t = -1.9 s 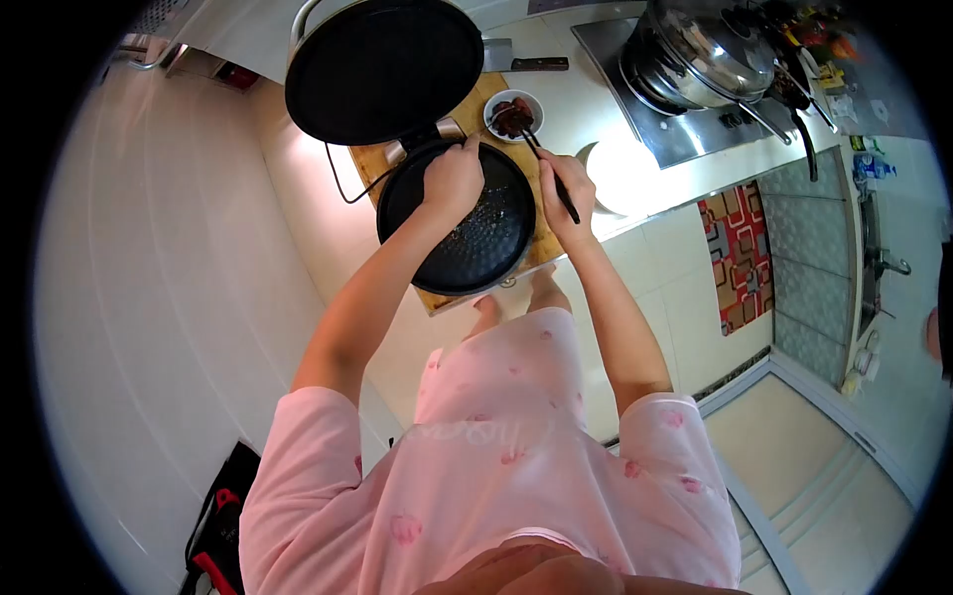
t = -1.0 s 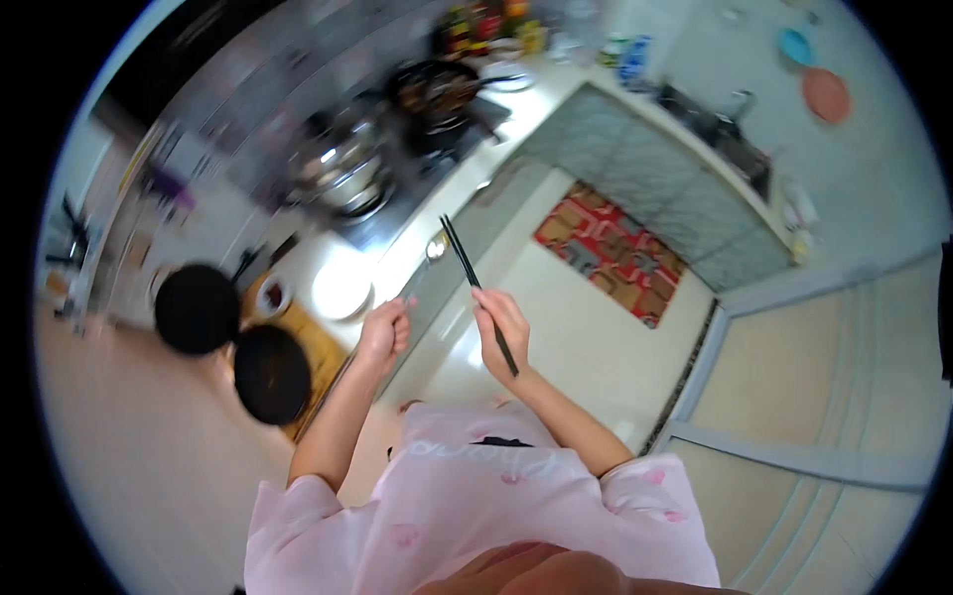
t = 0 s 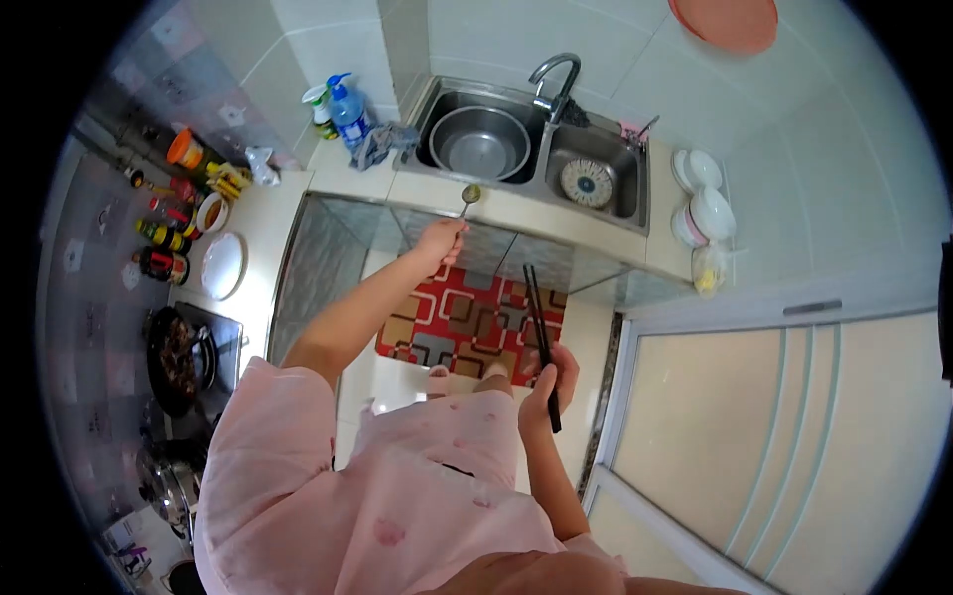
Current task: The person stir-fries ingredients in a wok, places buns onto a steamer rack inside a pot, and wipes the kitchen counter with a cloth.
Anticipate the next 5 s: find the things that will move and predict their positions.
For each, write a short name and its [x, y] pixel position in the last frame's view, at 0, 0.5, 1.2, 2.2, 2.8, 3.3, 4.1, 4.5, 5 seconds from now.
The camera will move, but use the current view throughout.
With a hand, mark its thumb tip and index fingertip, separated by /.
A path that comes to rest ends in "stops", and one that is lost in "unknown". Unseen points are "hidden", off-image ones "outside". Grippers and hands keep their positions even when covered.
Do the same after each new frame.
black chopsticks: [542, 347] [578, 146] [334, 419] outside [263, 585] stops
small metal spoon: [466, 207] [489, 149] hidden hidden hidden hidden hidden hidden hidden
metal spatula with black handle: [190, 342] [190, 342] [190, 342] [190, 342] [190, 342] [190, 342] [175, 351] [185, 364] [172, 367]
left hand: [462, 221]/[466, 230] [491, 151]/[493, 161] [322, 408]/[338, 408] outside/[307, 594] [270, 588]/[265, 588] [276, 594]/[274, 593] [259, 482]/[255, 482] [210, 432]/[210, 430] [213, 435]/[210, 432]
right hand: [555, 362]/[553, 349] [589, 157]/[592, 157] [356, 414]/[346, 414] [301, 573]/[298, 565] [286, 576]/[287, 566] [250, 490]/[247, 480] [182, 346]/[174, 348] [179, 360]/[177, 362] [174, 371]/[167, 367]

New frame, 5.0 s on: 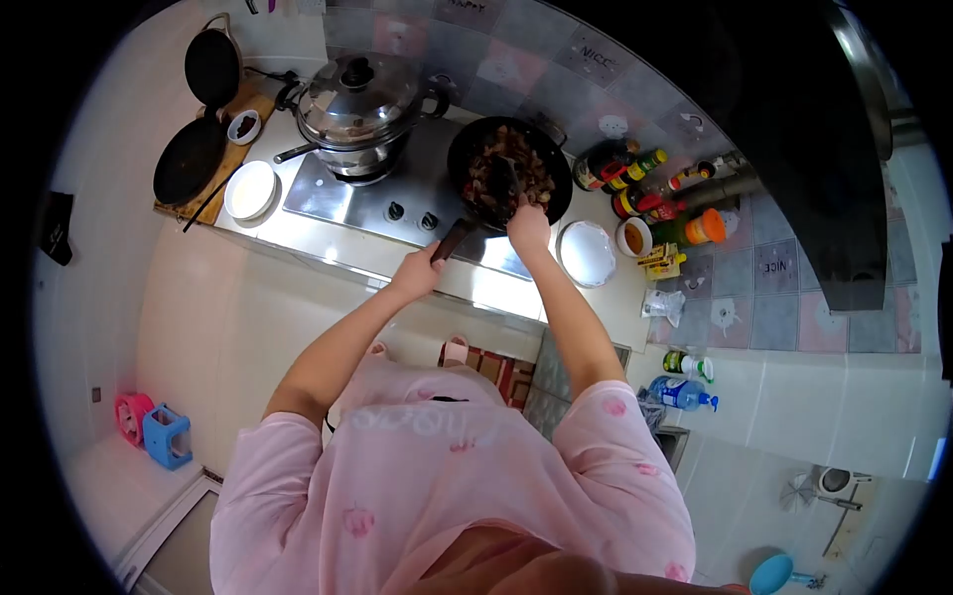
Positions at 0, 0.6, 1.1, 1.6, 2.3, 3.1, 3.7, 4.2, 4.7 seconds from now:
metal spatula with black handle: [517, 192] [562, 226] [596, 204] [590, 181] [569, 232] [522, 155] [542, 155] [558, 238] [573, 209]
right hand: [522, 215]/[524, 195] [593, 245]/[580, 232] [619, 214]/[614, 223] [606, 183]/[600, 186] [605, 257]/[593, 241] [540, 153]/[528, 154] [561, 156]/[562, 158] [585, 257]/[579, 245] [602, 224]/[591, 213]

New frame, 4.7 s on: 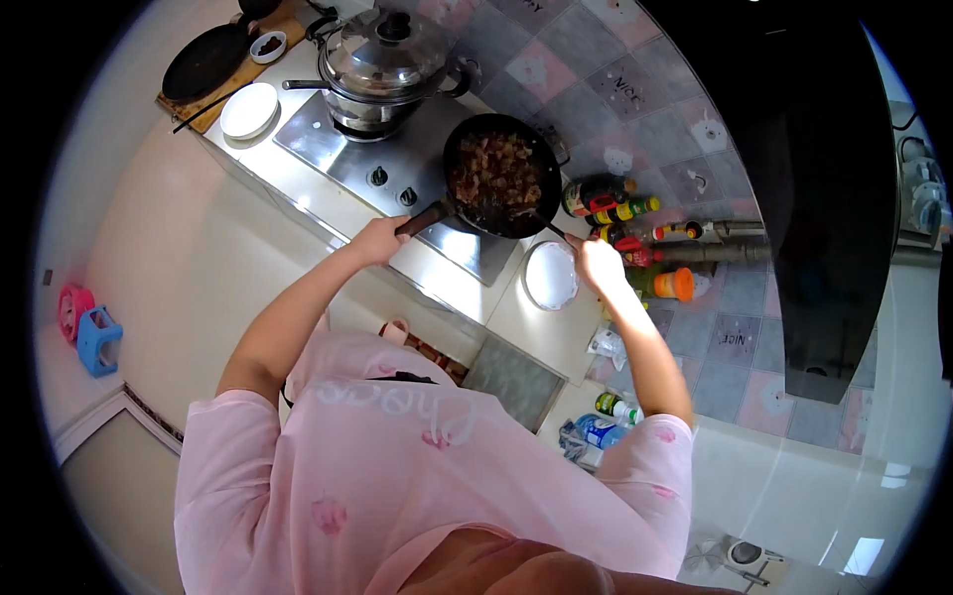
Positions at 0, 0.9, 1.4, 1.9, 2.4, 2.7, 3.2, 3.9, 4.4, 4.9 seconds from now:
metal spatula with black handle: [554, 228] [565, 180] [547, 223] [555, 198] [553, 170] [553, 158] [542, 258] [518, 227] [480, 222] [480, 222]
left hand: [406, 236]/[411, 220] [405, 239]/[410, 221] [406, 238]/[412, 222] [407, 236]/[412, 221] [405, 237]/[410, 218] [404, 235]/[410, 217] [407, 238]/[413, 224] [301, 326]/[296, 334] [208, 392]/[210, 383] [180, 330]/[184, 327]
right hand: [579, 250]/[571, 236] [587, 186]/[581, 191] [574, 254]/[566, 235] [550, 204]/[537, 185] [508, 140]/[509, 137] [556, 147]/[559, 157] [565, 286]/[563, 272] [524, 260]/[526, 243] [414, 233]/[433, 207] [222, 83]/[233, 72]

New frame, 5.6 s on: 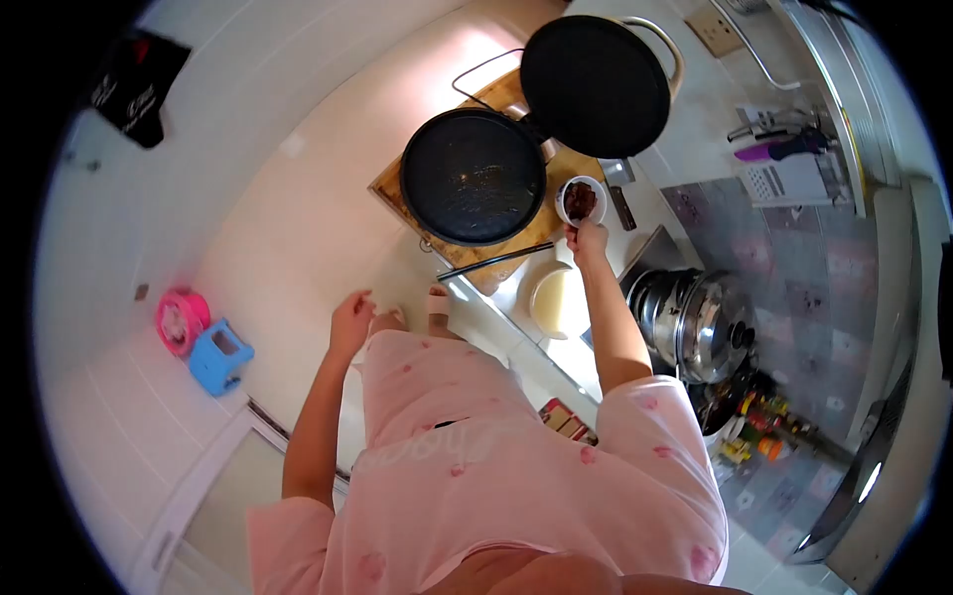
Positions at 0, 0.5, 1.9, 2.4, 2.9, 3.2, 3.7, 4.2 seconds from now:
small white bowl of dark red food: [581, 201] [538, 258] [578, 231] [588, 182] stops
left hand: [366, 305]/[368, 294] [612, 15]/outside [651, 13]/[648, 18] [640, 1]/outside [526, 85]/[516, 95] [439, 265]/[445, 277] [447, 493]/[448, 486] [607, 471]/[606, 462]
right hand: [583, 221]/[577, 217] [553, 289]/[542, 284] [575, 261]/[571, 258] [586, 198]/[580, 197] [579, 217]/[570, 210] [482, 319]/[469, 321] [459, 502]/[453, 491] [608, 521]/[623, 516]

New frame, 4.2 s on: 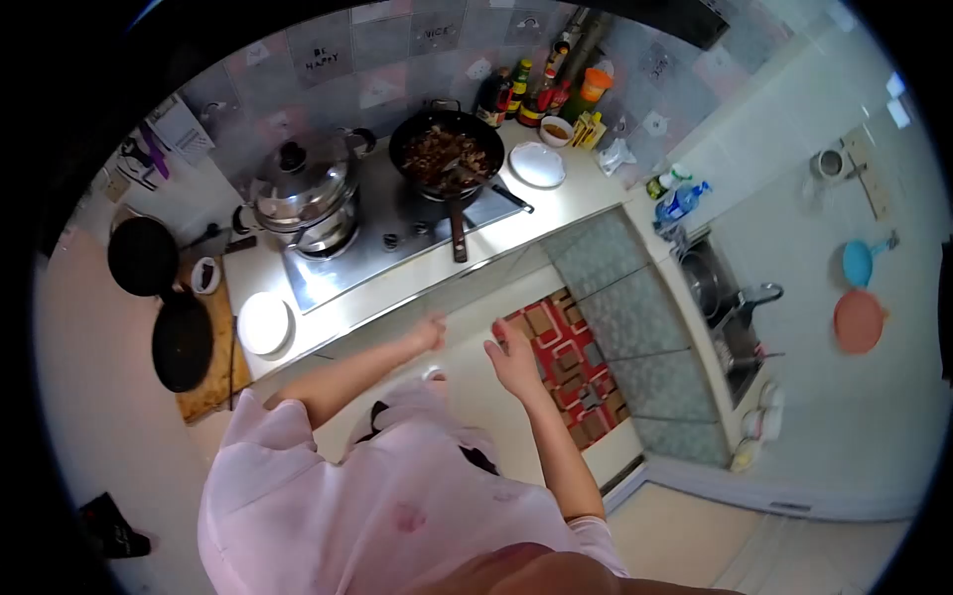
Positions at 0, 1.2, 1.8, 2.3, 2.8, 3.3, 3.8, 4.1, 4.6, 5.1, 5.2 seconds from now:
metal spatula with black handle: [496, 189] [495, 153] [494, 122] [481, 117] [494, 152] [490, 133] [523, 147] [541, 148] [520, 162] [459, 126] [454, 125]
left hand: [444, 321]/[447, 316] [453, 234]/[465, 243] [452, 235]/[464, 247] [450, 233]/[462, 244] [449, 233]/[462, 244] [450, 231]/[463, 245] [470, 149]/[454, 130] [459, 157]/[448, 138] [454, 149]/[434, 129] [459, 229]/[441, 223] [458, 228]/[443, 224]
right hand: [490, 343]/[503, 318] [522, 153]/[507, 142] [532, 118]/[514, 110] [505, 106]/[504, 109] [538, 142]/[512, 137] [523, 131]/[507, 125] [559, 156]/[551, 143] [580, 161]/[573, 153] [556, 158]/[542, 154] [496, 126]/[478, 119] [480, 117]/[466, 118]

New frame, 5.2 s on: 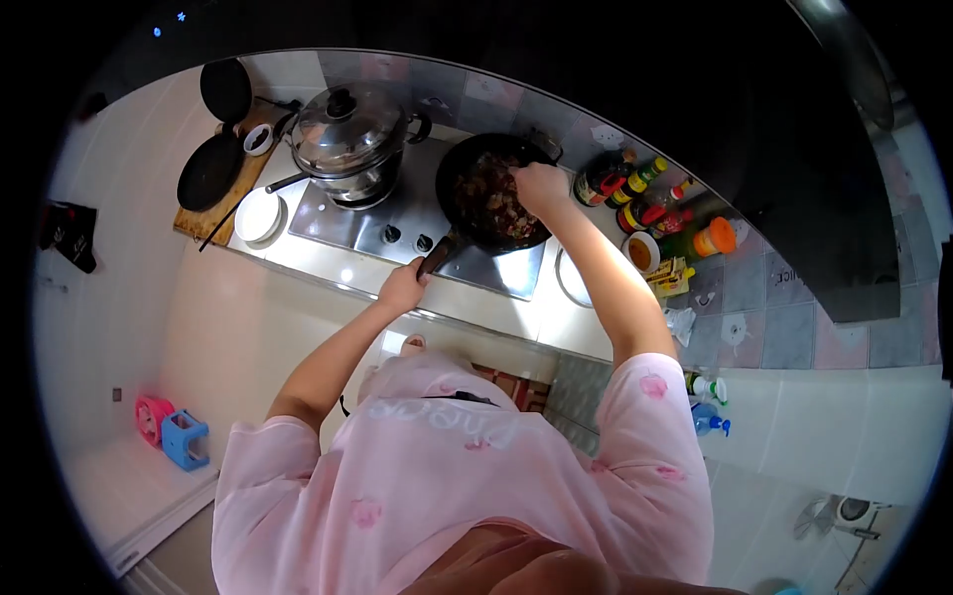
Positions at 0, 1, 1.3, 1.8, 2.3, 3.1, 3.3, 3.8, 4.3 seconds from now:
metal spatula with black handle: [511, 174] [528, 247] stops
domed steel pot lid: [347, 125] [348, 127] [343, 139] [379, 100] [616, 360] [622, 336] stops
left hand: [427, 276]/[423, 261] [349, 128]/[335, 106] [355, 101]/[348, 90] [384, 72]/[383, 51] [646, 370]/[650, 359] [646, 358]/[655, 327] [613, 375]/[608, 368] [323, 138]/[326, 125] [359, 142]/[382, 107]
right hand: [530, 185]/[519, 176] [558, 316]/[582, 303] [492, 378]/[516, 369] [492, 418]/[509, 414] [535, 492]/[543, 489] [557, 492]/[562, 488] [558, 457]/[565, 450] [468, 385]/[480, 378] [410, 423]/[423, 422]

